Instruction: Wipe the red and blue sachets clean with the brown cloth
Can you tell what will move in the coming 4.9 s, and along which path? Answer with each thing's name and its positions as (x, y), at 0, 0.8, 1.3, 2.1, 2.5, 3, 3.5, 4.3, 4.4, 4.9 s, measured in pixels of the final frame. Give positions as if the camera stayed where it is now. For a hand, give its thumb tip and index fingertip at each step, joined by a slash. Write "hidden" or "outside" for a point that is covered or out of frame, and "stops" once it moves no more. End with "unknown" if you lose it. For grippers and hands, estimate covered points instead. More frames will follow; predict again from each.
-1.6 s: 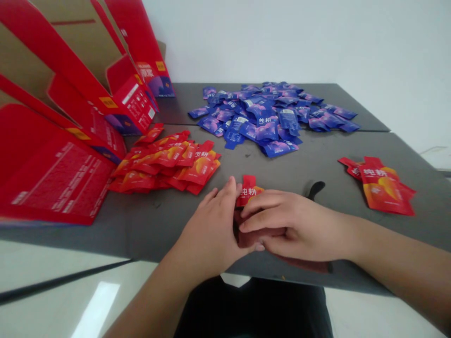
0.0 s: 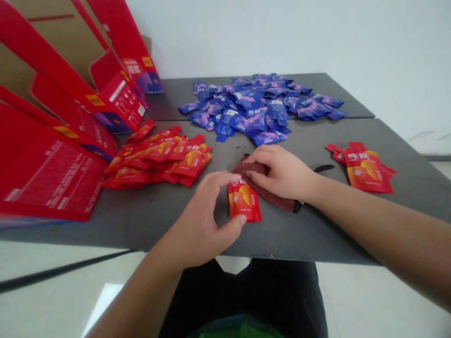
brown cloth: (269, 188) (277, 162) (276, 187) (277, 193) (274, 238) (278, 195) (272, 227) (248, 216) (257, 216) (280, 195)
red sachet: (244, 200) (239, 186) (249, 206) (250, 211) (250, 189) (254, 207) (252, 182) (252, 179) (251, 179) (257, 206)
left hand: (238, 212)/(242, 184) (240, 207)/(243, 195) (262, 231)/(251, 175) (255, 244)/(239, 179) (252, 232)/(242, 176) (261, 232)/(242, 177) (256, 231)/(240, 175) (256, 228)/(241, 175) (258, 230)/(238, 173) (259, 233)/(244, 182)
right hand: (249, 175)/(244, 169) (275, 142)/(272, 131) (267, 170)/(263, 154) (261, 180)/(257, 177) (252, 232)/(256, 232) (261, 177)/(256, 171) (254, 222)/(246, 226) (252, 223)/(245, 218) (251, 229)/(243, 225) (261, 178)/(259, 175)

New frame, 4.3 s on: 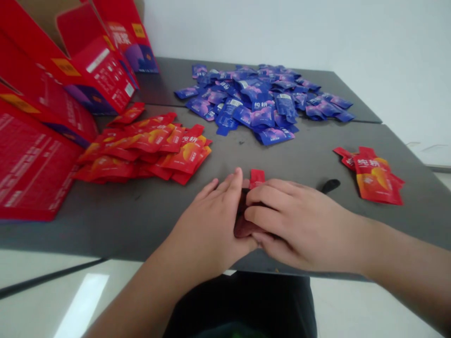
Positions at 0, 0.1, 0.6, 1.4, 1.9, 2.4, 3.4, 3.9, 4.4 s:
brown cloth: (252, 225) (263, 226) (288, 201) (292, 210) (291, 185) stops
red sachet: (256, 180) (255, 180) (260, 211) (260, 211) (256, 199) (159, 126) hidden hidden hidden
red sachet: (129, 115) (129, 115) (129, 115) (129, 115) (129, 115) (129, 115) hidden hidden (233, 178)
left hand: (258, 236)/(244, 175) (260, 238)/(241, 173) (261, 242)/(246, 183) (257, 239)/(244, 180) (249, 241)/(261, 221) (137, 129)/(141, 114) unknown
right hand: (257, 234)/(249, 226) (256, 241)/(246, 235) (267, 180)/(264, 177) (262, 192)/(261, 187) (269, 164)/(271, 161) (268, 164)/(270, 159) (266, 166)/(270, 162) (267, 165)/(270, 162) (268, 161)/(272, 159)

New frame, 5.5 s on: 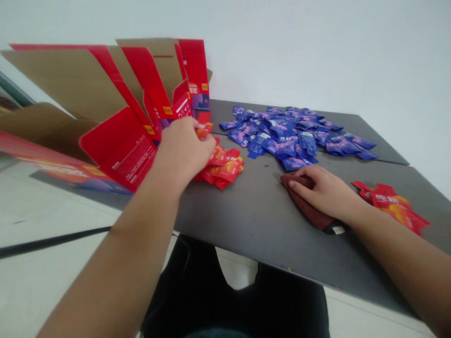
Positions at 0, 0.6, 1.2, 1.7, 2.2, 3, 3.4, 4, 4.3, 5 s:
brown cloth: (307, 205) (307, 207) hidden hidden (319, 220) (296, 253) (314, 252) (310, 253) (312, 232) (294, 236)
red sachet: (393, 206) (393, 206) (402, 224) (441, 215) (310, 228) (290, 202) (288, 209) (278, 210) (283, 226) (278, 200)
left hand: (209, 139)/(203, 134) (243, 144)/(240, 133) (417, 235)/(411, 205) outside/(424, 197) (317, 202)/(297, 200) (278, 262)/(270, 194) (296, 292)/(295, 213) (284, 253)/(274, 194) (280, 252)/(273, 194) (279, 248)/(277, 195)

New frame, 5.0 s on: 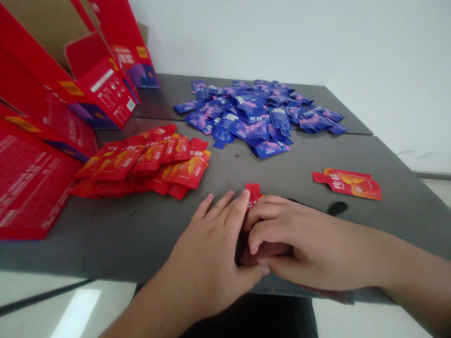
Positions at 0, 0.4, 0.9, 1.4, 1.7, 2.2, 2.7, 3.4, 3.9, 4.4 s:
brown cloth: (275, 252) (279, 234) (296, 234) (285, 256) (293, 221) (269, 252) (294, 227) (294, 216) stops
red sachet: (252, 200) (261, 237) (258, 232) (254, 212) (260, 227) (253, 205) (261, 228) (266, 230) (123, 134) hidden
left hand: (258, 260)/(250, 195) (261, 261)/(248, 196) (258, 258)/(244, 194) (257, 255)/(248, 196) (260, 257)/(246, 194) (258, 254)/(246, 194) (256, 257)/(254, 200) (294, 301)/(289, 273) (125, 157)/(137, 131) (189, 153)/(182, 137)
right hand: (269, 262)/(254, 263) (262, 234)/(253, 234) (280, 229)/(262, 224) (269, 255)/(262, 266) (266, 194)/(261, 192) (257, 259)/(250, 255) (258, 197)/(261, 198) (263, 188)/(264, 185) (262, 188)/(264, 185) (263, 189)/(261, 183)

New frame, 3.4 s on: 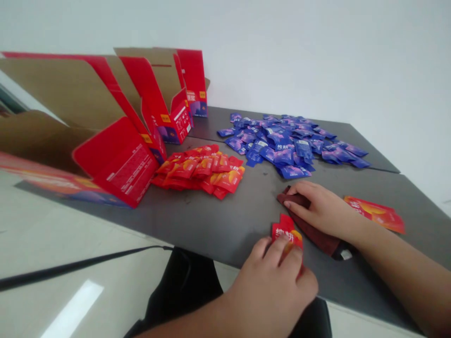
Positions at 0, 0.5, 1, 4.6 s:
red sachet: (288, 235) (200, 150) hidden hidden
pile of blue sachets: (289, 143) (289, 143) (289, 143) (299, 146)
left hand: (310, 293)/(306, 273) (201, 164)/(205, 149) (234, 166)/(228, 155) unknown
right hand: (286, 202)/(286, 201) (285, 202)/(287, 200) (287, 202)/(285, 197) (259, 144)/(253, 135)

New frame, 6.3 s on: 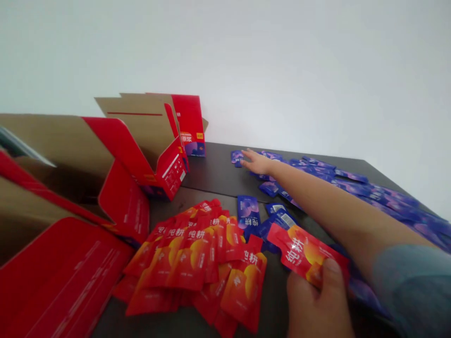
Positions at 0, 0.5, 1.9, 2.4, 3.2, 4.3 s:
red sachet: (307, 254) (342, 269) (358, 275) (362, 280) (369, 286) (382, 296)
blue sachet: (237, 158) (248, 180) (271, 183) (271, 184) (269, 184) hidden
pile of blue sachets: (328, 192) (328, 192) (328, 192) (328, 192) (330, 220) (317, 219)
left hand: (321, 257)/(324, 281) (364, 287)/(368, 305) (386, 303)/(389, 328) (392, 309)/(398, 332) (399, 317)/outside (411, 329)/outside
right hand: (240, 165)/(240, 157) (260, 193)/(267, 195) (281, 196)/(275, 196) (280, 199)/(278, 199) (297, 218)/(282, 208) (261, 193)/(253, 185)

